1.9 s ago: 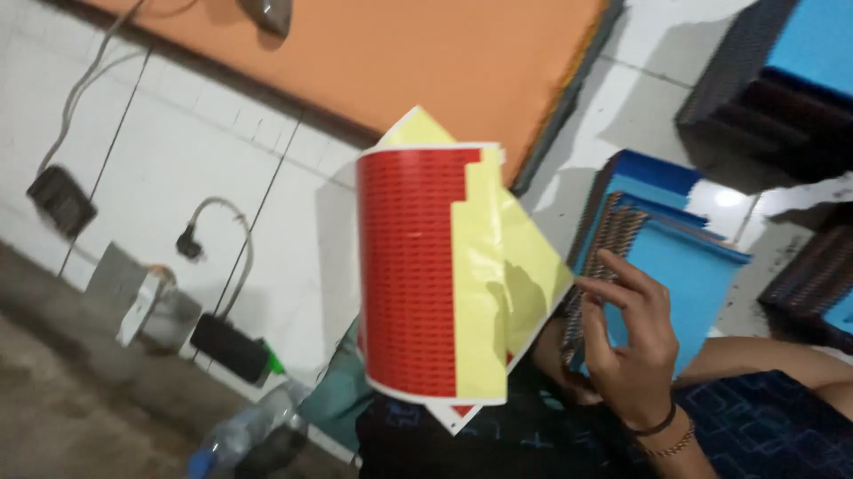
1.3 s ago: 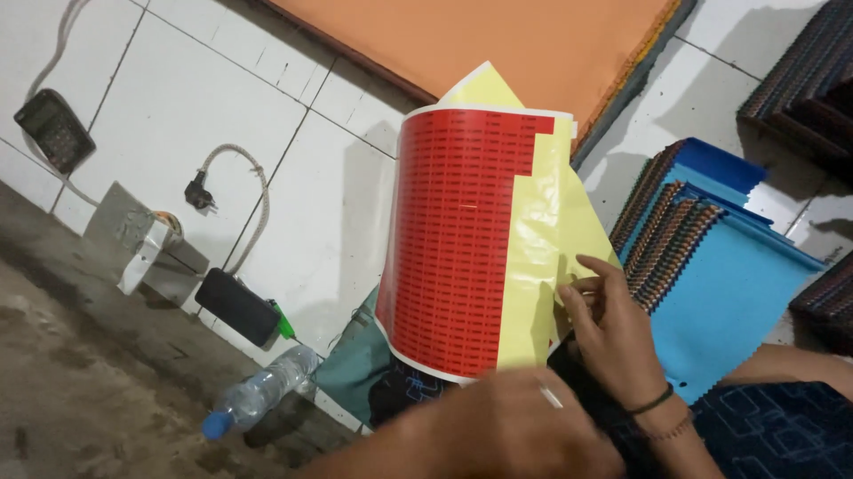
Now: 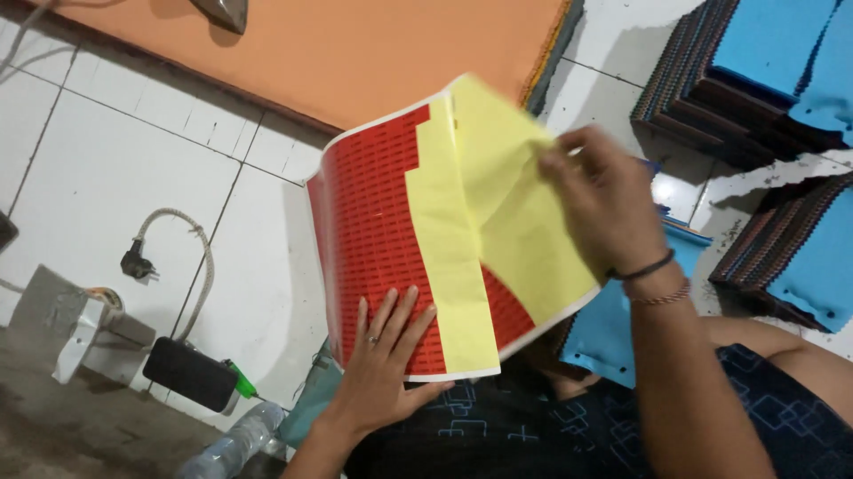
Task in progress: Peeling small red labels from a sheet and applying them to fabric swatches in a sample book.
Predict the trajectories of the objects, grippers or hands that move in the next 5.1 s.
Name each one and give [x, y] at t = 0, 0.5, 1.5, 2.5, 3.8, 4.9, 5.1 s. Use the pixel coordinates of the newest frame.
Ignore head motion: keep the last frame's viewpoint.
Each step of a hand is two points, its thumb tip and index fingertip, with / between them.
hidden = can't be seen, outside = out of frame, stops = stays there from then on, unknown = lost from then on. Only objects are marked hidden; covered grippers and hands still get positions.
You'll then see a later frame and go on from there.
mostly yellow label sheet with a band of red labels: [520, 226] [615, 116] [434, 254] [421, 228] [420, 223] [418, 215] [416, 215]
small red label: hidden hidden hidden hidden [444, 356] [425, 308] hidden
left hand: [452, 385]/[431, 308] [468, 379]/[448, 299] [390, 322]/[342, 265] [439, 367]/[439, 330] [439, 358]/[430, 309] [426, 339]/[424, 319] [428, 340]/[424, 315]
right hand: [545, 158]/[549, 161] [747, 169]/[766, 122] [533, 259]/[540, 229] [446, 368]/[437, 337] [452, 371]/[452, 353] [434, 345]/[419, 322] [431, 350]/[413, 332]

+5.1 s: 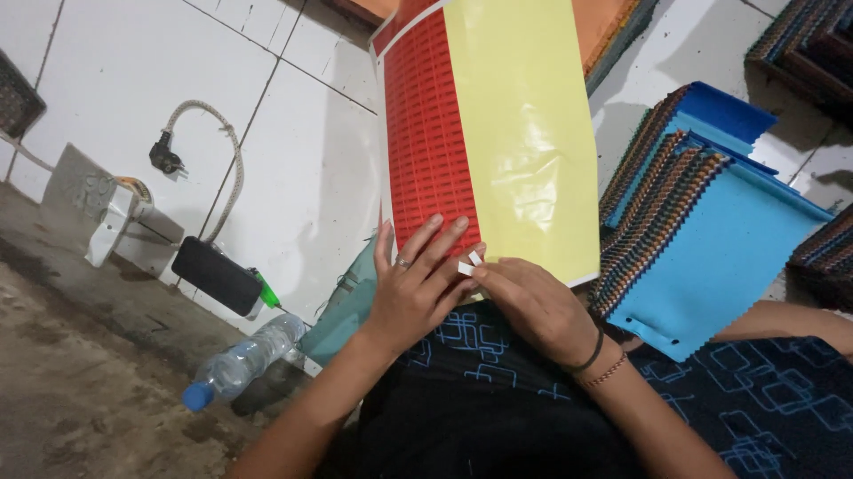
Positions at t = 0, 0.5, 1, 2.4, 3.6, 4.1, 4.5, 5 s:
mostly yellow label sheet with a band of red labels: [488, 140] [488, 141] [491, 139] [585, 127] stops
fabric swatch sample book: [706, 250] [706, 250] [706, 250] outside outside outside outside outside
small red label: hidden hidden [474, 218] [769, 175] hidden hidden hidden hidden
small red label: [465, 269] [468, 257] [453, 258] [762, 218] [772, 185] [769, 175] [770, 179] hidden
small red label: [475, 258] hidden hidden [777, 252] [775, 248] [758, 248] [751, 250] [778, 268]
left hand: [479, 282]/[478, 255] [483, 275]/[472, 246] [481, 275]/[472, 250] [779, 157]/[773, 148] [752, 215]/[752, 199] [748, 210]/[779, 157] [746, 211]/[777, 168] [768, 193]/[784, 183]
right hand: [483, 293]/[469, 270] [485, 284]/[473, 257] [482, 280]/[456, 257] [793, 178]/[777, 182] [797, 193]/[803, 175] [781, 191]/[801, 187] [776, 192]/[799, 193] [801, 211]/[829, 205]

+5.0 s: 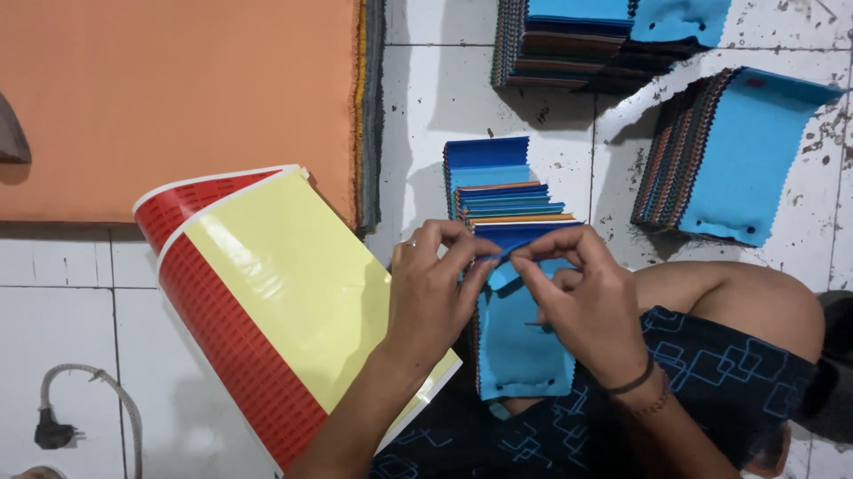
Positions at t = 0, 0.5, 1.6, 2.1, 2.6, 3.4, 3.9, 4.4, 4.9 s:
small red label: [533, 323] [494, 250] hidden hidden hidden hidden hidden hidden hidden
left hand: [491, 260]/[496, 248] [493, 279]/[478, 268] [491, 278]/[486, 239] [493, 282]/[493, 272] [502, 291]/[482, 289] [495, 288]/[483, 238] [493, 262]/[489, 247] [519, 292]/[508, 258] [486, 430]/[503, 410]
right hand: [526, 261]/[541, 247] [502, 248]/[514, 214] [502, 234]/[498, 217] [551, 257]/[567, 237] [508, 244]/[505, 215] [499, 236]/[496, 216] [523, 260]/[533, 229] [581, 299]/[569, 261] [616, 384]/[579, 359]

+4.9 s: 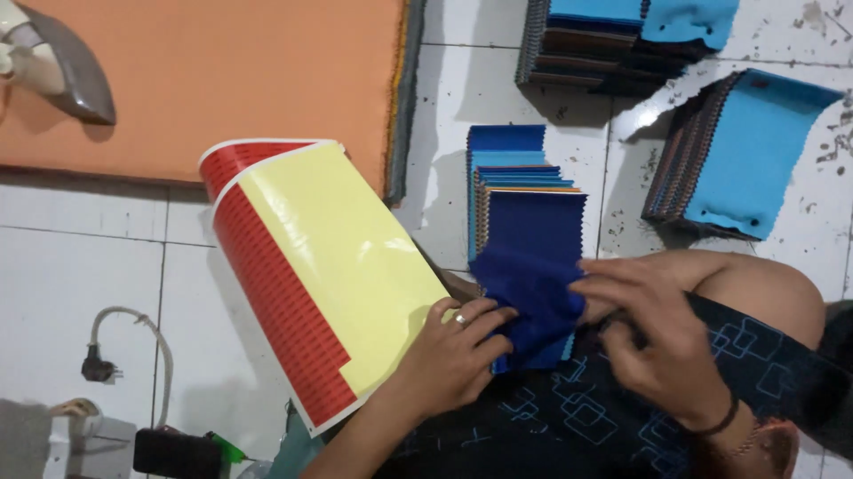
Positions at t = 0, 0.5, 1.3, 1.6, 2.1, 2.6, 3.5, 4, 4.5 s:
small red label: hidden hidden hidden hidden hidden hidden [298, 362] [294, 332] [279, 344]
left hand: [490, 369]/[507, 349] [491, 367]/[508, 351] [505, 397]/[503, 357] [361, 381]/[328, 327] [343, 369]/[313, 323] [338, 379]/[306, 322] [340, 356]/[312, 318] [329, 352]/[310, 322] [327, 353]/[310, 328]
right hand: [609, 317]/[576, 289] [547, 272]/[550, 255] [553, 216]/[549, 206] [413, 339]/[405, 317] [339, 371]/[322, 348] [334, 376]/[324, 365] [327, 367]/[306, 355] [316, 358]/[286, 334] [314, 372]/[274, 352]

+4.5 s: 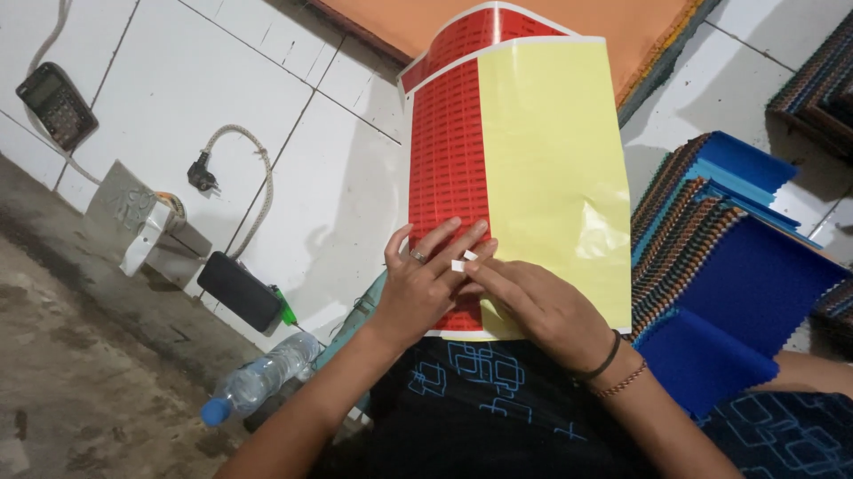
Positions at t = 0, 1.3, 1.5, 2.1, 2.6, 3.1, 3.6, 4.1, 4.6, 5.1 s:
fabric swatch sample book: [722, 297] [722, 297] [722, 297] [733, 304] [724, 311] [742, 314] [737, 314] [730, 310] [741, 313] [744, 313]
small red label: hidden [629, 221] [774, 254] [763, 225] hidden hidden hidden hidden hidden hidden
small red label: [458, 266] [711, 268] [753, 268] [767, 268] [773, 259] [778, 250] [784, 240] hidden hidden hidden
small red label: [471, 255] [711, 294] [750, 300] [786, 297] [789, 302] [792, 306] [789, 296] [797, 279] [805, 261] [814, 241]
left hand: [490, 285]/[487, 252] [515, 287]/[506, 238] [601, 258]/[616, 239] [772, 208]/[777, 201] [771, 220]/[783, 205] [782, 245]/[800, 240] [765, 261]/[759, 255] [757, 259]/[781, 228] [764, 252]/[786, 242] [775, 281]/[767, 256]
right hand: [489, 299]/[469, 262] [612, 290]/[643, 244] [782, 267]/[775, 263] [787, 229]/[780, 231] [773, 243]/[775, 246] [822, 261]/[811, 252] [804, 242]/[808, 230] [779, 239]/[800, 219] [814, 265]/[852, 237] [828, 252]/outside

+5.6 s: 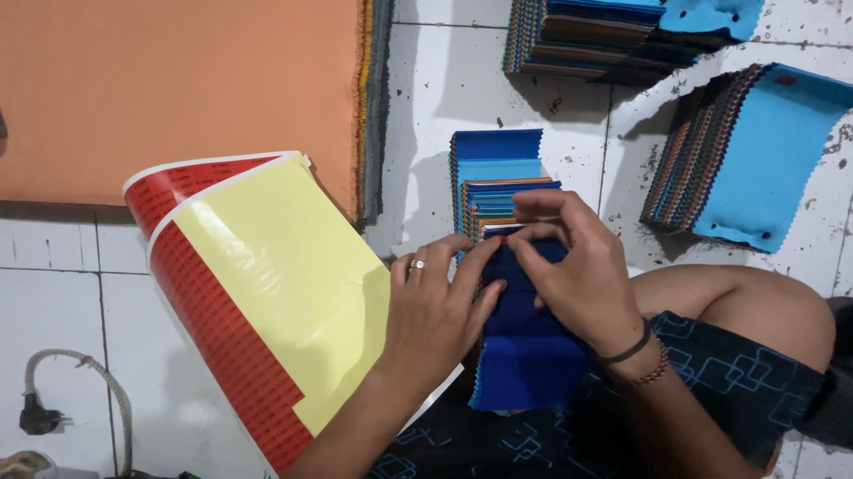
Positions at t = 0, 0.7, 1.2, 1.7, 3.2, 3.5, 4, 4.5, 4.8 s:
fabric swatch sample book: [529, 313] [532, 318] [533, 315] [532, 313] [540, 322] [533, 327] [530, 301] [509, 307] [509, 307]
left hand: [499, 279]/[493, 241] [503, 263]/[504, 257] [513, 298]/[498, 283] [508, 292]/[494, 288] [515, 255]/[505, 239] [520, 349]/[521, 335] [333, 425]/[313, 392] [306, 417]/[252, 359] [296, 414]/[249, 363]
right hand: [513, 238]/[518, 201] [534, 261]/[550, 215] [519, 249]/[518, 202] [514, 239]/[514, 196] [566, 262]/[553, 228] [570, 344]/[560, 312] [537, 424]/[522, 385] [293, 440]/[268, 414] [289, 410]/[264, 401]

